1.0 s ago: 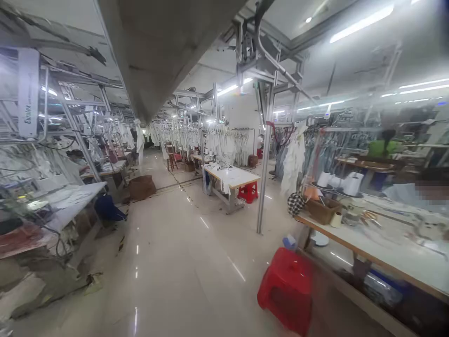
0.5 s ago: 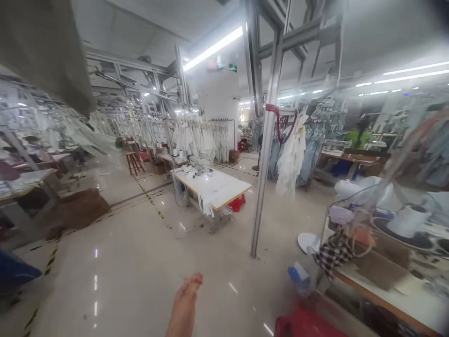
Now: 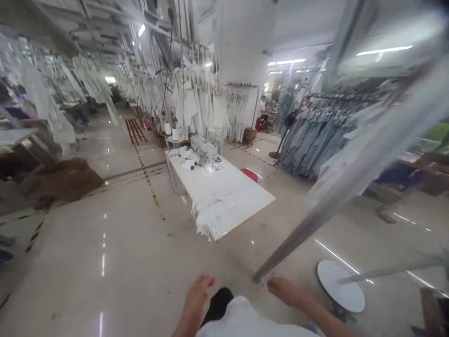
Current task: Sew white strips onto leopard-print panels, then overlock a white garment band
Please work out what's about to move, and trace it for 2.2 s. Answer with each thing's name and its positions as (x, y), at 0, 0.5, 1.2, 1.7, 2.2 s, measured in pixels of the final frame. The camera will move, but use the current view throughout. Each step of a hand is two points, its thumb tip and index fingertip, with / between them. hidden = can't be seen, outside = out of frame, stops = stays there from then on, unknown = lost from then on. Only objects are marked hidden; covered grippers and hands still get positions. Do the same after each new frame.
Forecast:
long white fabric strips: (223, 196) (223, 196) (226, 192) (236, 195) (231, 190)
left hand: (212, 278)/(214, 284) (217, 214)/(216, 211) (224, 213)/(219, 216) (225, 190)/(218, 189) (235, 174)/(229, 175)
right hand: (258, 268)/(260, 269) (237, 205)/(231, 203) (220, 182)/(215, 182) (253, 174)/(253, 177) (237, 158)/(234, 159)

